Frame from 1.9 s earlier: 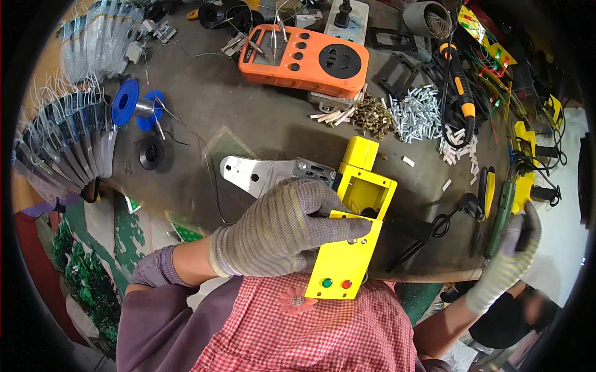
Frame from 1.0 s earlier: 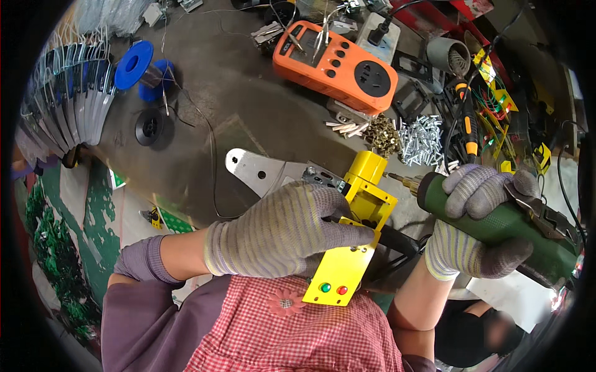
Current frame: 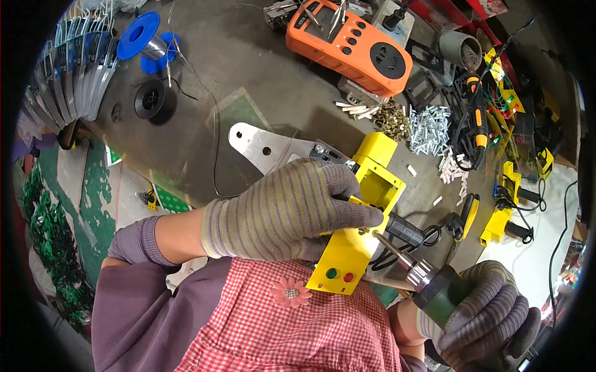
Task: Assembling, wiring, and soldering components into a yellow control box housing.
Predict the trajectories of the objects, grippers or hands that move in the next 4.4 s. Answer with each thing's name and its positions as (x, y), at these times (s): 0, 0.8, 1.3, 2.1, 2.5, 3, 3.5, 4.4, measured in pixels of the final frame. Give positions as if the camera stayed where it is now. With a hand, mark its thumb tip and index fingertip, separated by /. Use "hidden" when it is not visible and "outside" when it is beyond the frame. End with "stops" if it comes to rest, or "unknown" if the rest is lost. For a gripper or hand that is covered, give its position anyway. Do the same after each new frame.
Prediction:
green electric screwdriver: (475, 316) (471, 307) (488, 297) (503, 289) (536, 254) (509, 198) (515, 259) (500, 253)
right hand: (513, 341)/(522, 327) outside/(503, 364) unknown

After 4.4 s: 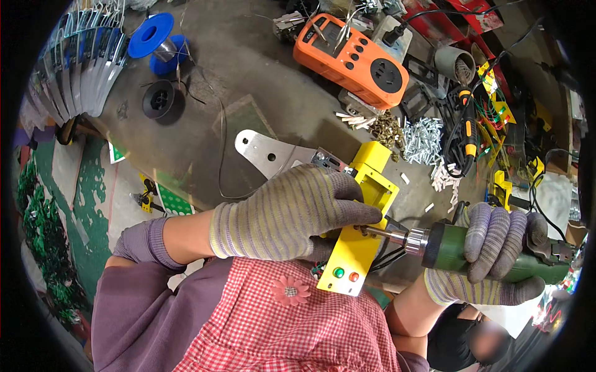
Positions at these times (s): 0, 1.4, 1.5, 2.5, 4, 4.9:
yellow cover plate with red and green lights: (351, 253) (355, 248) (351, 251) (356, 250) (357, 245) (364, 237)
green electric screwdriver: (489, 253) (502, 277) (499, 288) (501, 263) (506, 240) (464, 258)
left hand: (335, 255)/(377, 216) (341, 248)/(379, 224) (343, 246)/(379, 222) (331, 248)/(377, 222) (342, 237)/(380, 203) (349, 229)/(387, 179)
right hand: (531, 289)/(550, 209) (501, 356)/(542, 212) outside/(561, 208) unknown

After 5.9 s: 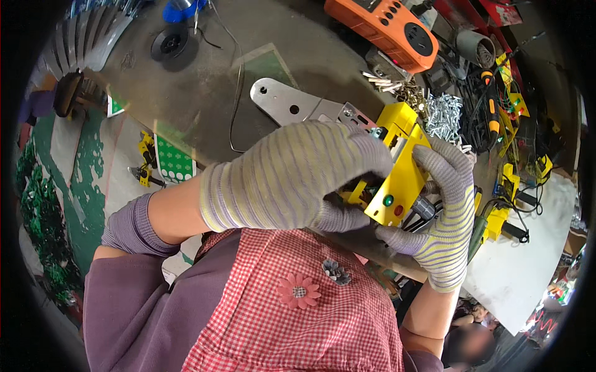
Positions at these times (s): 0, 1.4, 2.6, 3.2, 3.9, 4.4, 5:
yellow cover plate with red and green lights: (400, 181) (365, 162) (381, 172) (385, 174) (378, 180) (376, 185) (371, 186)
yellow housing with metal plate and black handle: (386, 163) (383, 159) (393, 168) (383, 161) (378, 169) (384, 172) (379, 173)
left hand: (354, 223)/(383, 169) (342, 196)/(360, 166) (340, 215)/(364, 173) (333, 193)/(355, 140) (320, 204)/(359, 122) (356, 227)/(401, 170) (348, 223)/(393, 190)
right hand: (382, 229)/(419, 155) (377, 207)/(385, 197) (371, 221)/(409, 177) (375, 229)/(386, 169) (372, 233)/(380, 171) (407, 229)/(436, 185) (428, 234)/(437, 214)

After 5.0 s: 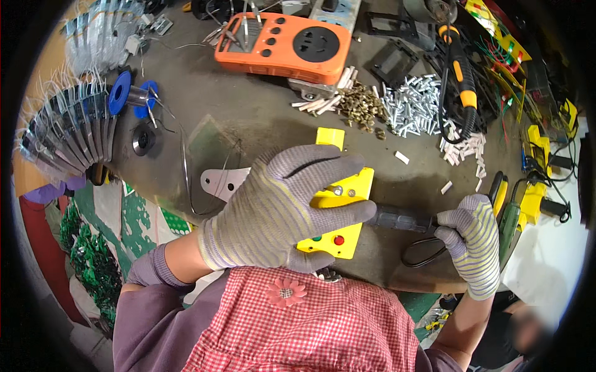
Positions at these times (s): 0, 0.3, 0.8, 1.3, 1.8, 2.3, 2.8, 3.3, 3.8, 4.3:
yellow cover plate with red and green lights: (337, 212) (334, 218) (344, 207) (341, 227) (349, 224) (353, 225) (355, 224) (336, 240) (352, 237) (344, 236)
yellow housing with metal plate and black handle: (333, 200) (329, 203) (336, 197) (335, 215) (341, 212) (344, 212) (345, 210) (330, 219) (344, 210) (339, 213)
green electric screwdriver: (508, 234) (508, 234) (508, 234) (508, 234) (513, 224) (554, 258) (508, 188) (510, 298) (493, 304) (462, 333)
left hand: (321, 252)/(360, 212) (327, 260)/(360, 163) (281, 242)/(289, 163) (330, 270)/(345, 224) (326, 272)/(346, 224) (331, 268)/(351, 226) (334, 270)/(353, 226) (357, 238)/(368, 163) (362, 220)/(351, 208) (358, 232)/(359, 194)
right hand: (435, 244)/(441, 219) (344, 271)/(349, 221) (350, 250)/(345, 208) (347, 269)/(344, 232) (505, 231)/(525, 213) unknown

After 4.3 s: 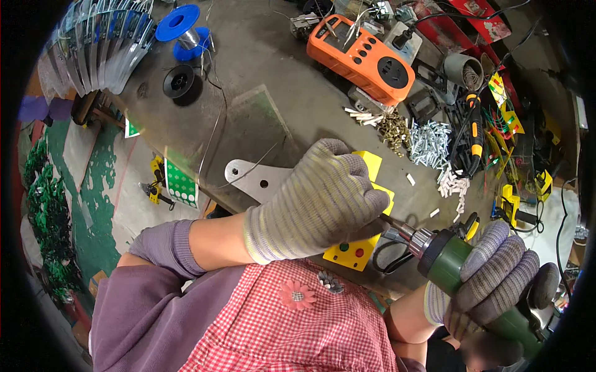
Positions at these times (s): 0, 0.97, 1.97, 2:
yellow cover plate with red and green lights: (361, 232) (372, 224) (379, 221) (379, 221)
green electric screwdriver: (480, 290) (482, 243) (471, 226) (472, 227)
left hand: (372, 232)/(385, 198) (351, 265)/(378, 223) (358, 257)/(377, 218) (358, 257)/(377, 218)
right hand: outside/(556, 279) (511, 326)/(543, 195) (529, 293)/(522, 191) (531, 292)/(524, 185)

